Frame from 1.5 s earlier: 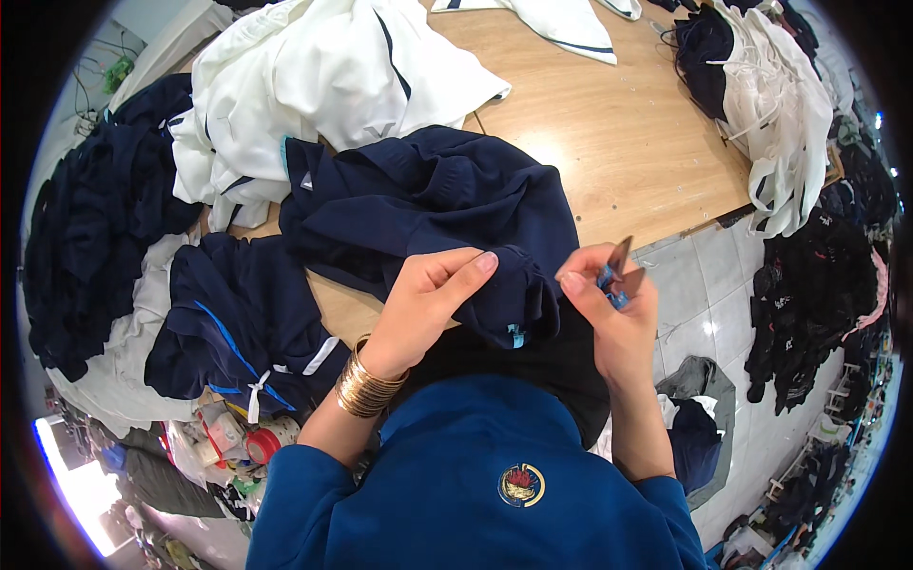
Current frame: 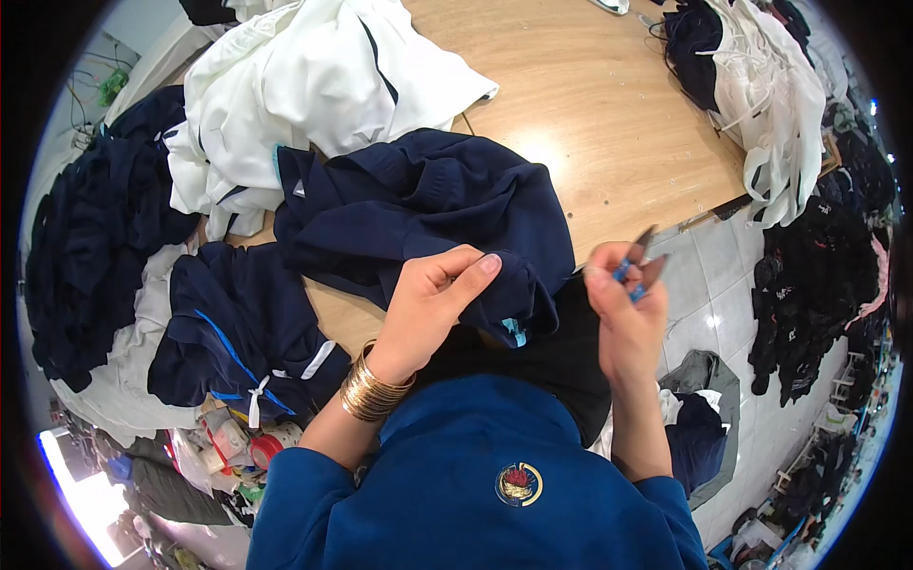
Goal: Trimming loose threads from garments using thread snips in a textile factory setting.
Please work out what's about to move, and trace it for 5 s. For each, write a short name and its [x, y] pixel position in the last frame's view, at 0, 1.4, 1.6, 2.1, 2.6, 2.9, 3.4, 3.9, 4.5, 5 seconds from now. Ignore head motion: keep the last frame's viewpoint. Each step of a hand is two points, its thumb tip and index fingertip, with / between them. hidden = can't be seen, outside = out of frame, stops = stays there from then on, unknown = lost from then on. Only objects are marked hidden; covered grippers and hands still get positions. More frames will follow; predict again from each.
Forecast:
navy pants with light blue stripes: [425, 217] [429, 218] [429, 218] [432, 218] [431, 219] [434, 219] [437, 218] [436, 219] [441, 221] [446, 220]
blue-handled thread snips: [638, 268] [613, 291] [615, 283] [557, 309] [613, 312] [557, 323] [599, 310] [572, 296] stops
left hand: [494, 260]/[499, 281] [490, 275]/[502, 268] [487, 272]/[499, 266] [510, 280]/[520, 277] [507, 278]/[514, 276] [518, 288]/[526, 285] [514, 286]/[521, 276] [507, 289]/[513, 270] [507, 293]/[518, 270] [505, 291]/[520, 268]
right hand: [593, 272]/[593, 265] [564, 281]/[568, 271] [570, 272]/[580, 262] [555, 290]/[542, 272] [561, 303]/[574, 292] [537, 300]/[544, 282] [544, 302]/[563, 275] [547, 311]/[578, 287] [547, 303]/[579, 287] [545, 301]/[579, 283]

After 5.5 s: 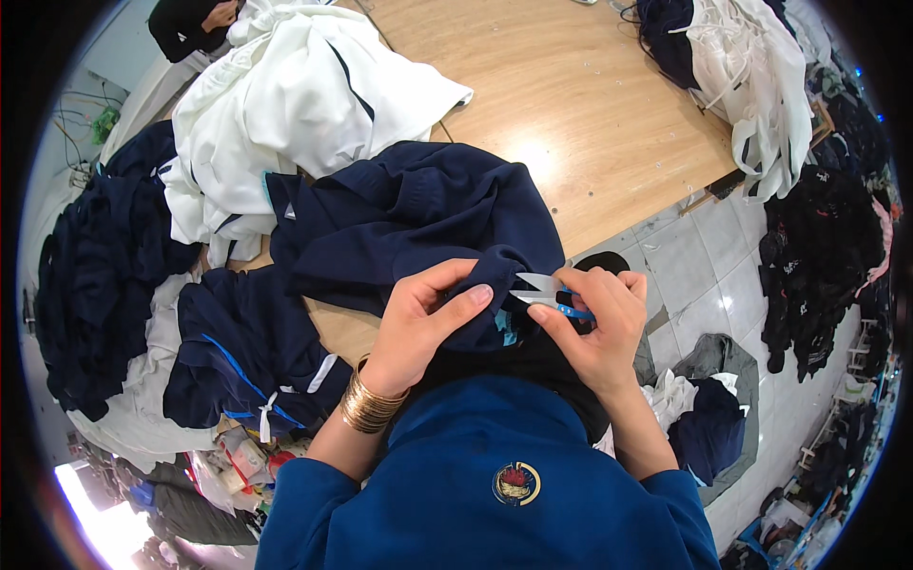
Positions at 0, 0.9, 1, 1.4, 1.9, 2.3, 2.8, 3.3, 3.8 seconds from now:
blue-handled thread snips: [551, 296] [554, 294] [551, 294] [548, 305] [561, 299] [543, 317] [540, 316] [541, 309] [583, 278]
left hand: [486, 290]/[497, 268] [494, 299]/[501, 279] [494, 303]/[499, 284] [492, 295]/[491, 294] [496, 292]/[493, 300] [497, 289]/[496, 301] [491, 280]/[493, 297] stops
right hand: [531, 306]/[560, 285] [534, 303]/[565, 284] [532, 305]/[563, 285] [534, 318]/[563, 294] [540, 316]/[571, 293] [528, 332]/[558, 303] [526, 331]/[559, 300] [526, 321]/[559, 296] [551, 298]/[570, 265]

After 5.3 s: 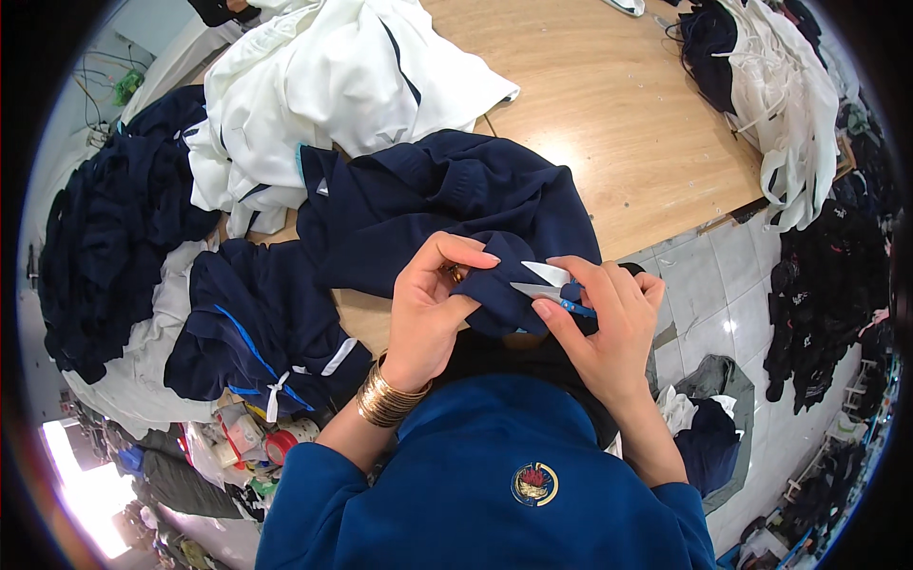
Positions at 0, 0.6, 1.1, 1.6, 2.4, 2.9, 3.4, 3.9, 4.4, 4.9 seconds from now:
navy pants with light blue stripes: [445, 214] [448, 215] [454, 217] [458, 221] [464, 220] [475, 220] stops
blue-handled thread snips: [556, 288] [579, 282] [584, 305] [588, 302] [609, 293] [615, 296] [614, 288] stops
left hand: [493, 293]/[487, 260] [498, 292]/[489, 267] [509, 292]/[495, 269] [505, 293]/[502, 285] [542, 277]/[540, 277] [564, 276]/[583, 270] [565, 280]/[582, 269] stops
right hand: [535, 305]/[561, 266] [558, 293]/[566, 262] [534, 316]/[567, 279] [535, 305]/[553, 290] [584, 302]/[610, 283] [599, 304]/[626, 290] [598, 297]/[625, 285] [595, 296]/[621, 282] [590, 300]/[619, 285] [596, 295]/[620, 285]

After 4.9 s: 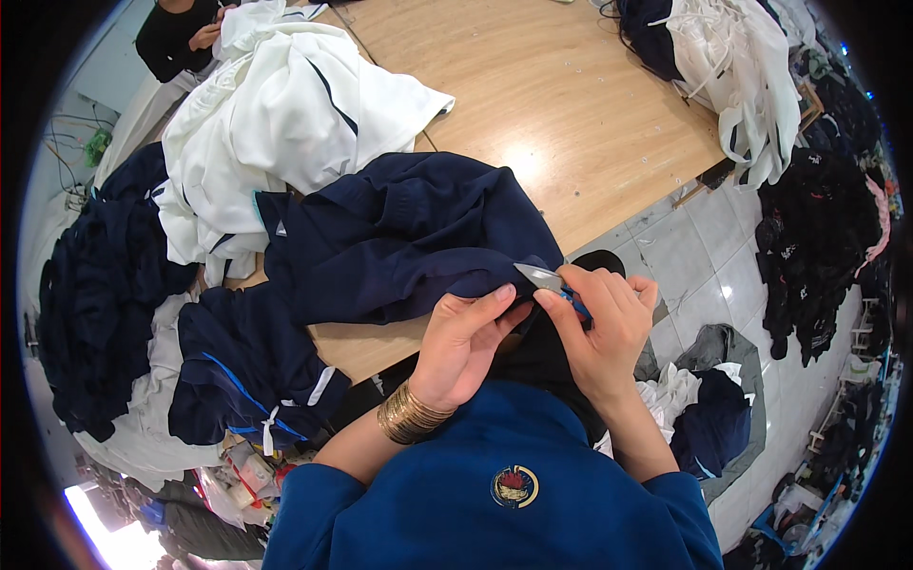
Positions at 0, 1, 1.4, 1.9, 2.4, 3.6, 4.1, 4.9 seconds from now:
navy pants with light blue stripes: [411, 239] [410, 240] [410, 241] [407, 240] [397, 241] [388, 240] [381, 238] [336, 257]
blue-handled thread snips: [555, 286] [558, 297] [554, 297] [527, 312] [536, 248] [546, 209] [512, 256] [578, 204]
left hand: [501, 289]/[516, 274] [477, 272]/[505, 275] [481, 271]/[507, 279] [420, 253]/[447, 263] [335, 252]/[340, 246] [472, 264]/[465, 257] [445, 245]/[457, 267] [231, 295]/[237, 281]
right hand: [542, 293]/[566, 279] [546, 305]/[571, 285] [545, 304]/[569, 285] [522, 303]/[534, 264] [525, 255]/[534, 250] [508, 222]/[503, 223] [492, 250]/[491, 235] [556, 207]/[556, 198]

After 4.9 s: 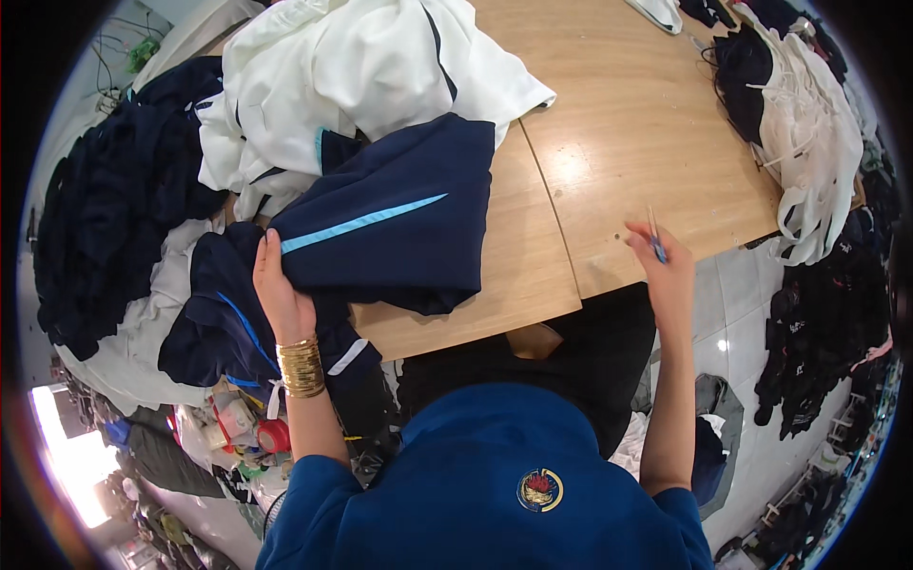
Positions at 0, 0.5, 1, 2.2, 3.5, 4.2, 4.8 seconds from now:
navy pants with light blue stripes: [397, 221] [323, 283] [483, 150] [551, 208] [568, 228] [583, 186] [525, 213]
blue-handled thread snips: [656, 239] [474, 213] [712, 211] [677, 232] [756, 195] [787, 189] [643, 303]
left hand: [269, 234]/[278, 220] [195, 336]/[184, 301] [203, 198]/[206, 179] [582, 244]/[581, 178] [446, 134]/[454, 156] [386, 130]/[437, 79] [498, 311]/[526, 261]
right hand: [636, 235]/[635, 226] [455, 234]/[454, 194] [664, 204]/[668, 170] [657, 229]/[667, 212] [720, 218]/[739, 222] [753, 197]/[773, 180] [640, 310]/[649, 273]

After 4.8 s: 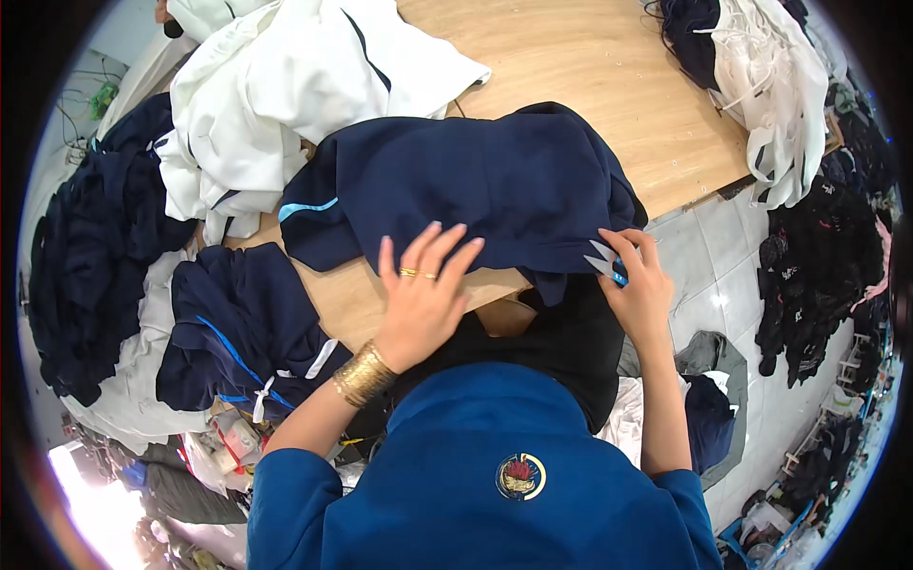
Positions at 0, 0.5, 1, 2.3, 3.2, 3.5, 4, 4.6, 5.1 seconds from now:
navy pants with light blue stripes: [471, 192] [476, 196] [470, 198] [459, 210] [533, 202] [524, 189] [577, 221] [634, 222] [646, 230]
blue-handled thread snips: [608, 265] [603, 272] [657, 240] [659, 204] [751, 178] [768, 183] [806, 210] [761, 181] [837, 253]
left hand: [457, 294]/[474, 239] [473, 278]/[481, 229] [484, 253]/[480, 245] [566, 232]/[551, 214] [260, 125]/[290, 68] [231, 121]/[240, 69] [318, 119]/[320, 88] [596, 80]/[593, 97] outside/[398, 13]
right hand: [607, 273]/[608, 233] [600, 282]/[602, 241] [628, 236]/[629, 231] [596, 221]/[599, 205] [727, 200]/[723, 185] [748, 216]/[744, 199] [771, 231]/[766, 210] [753, 205]/[757, 181] [813, 269]/[814, 259]

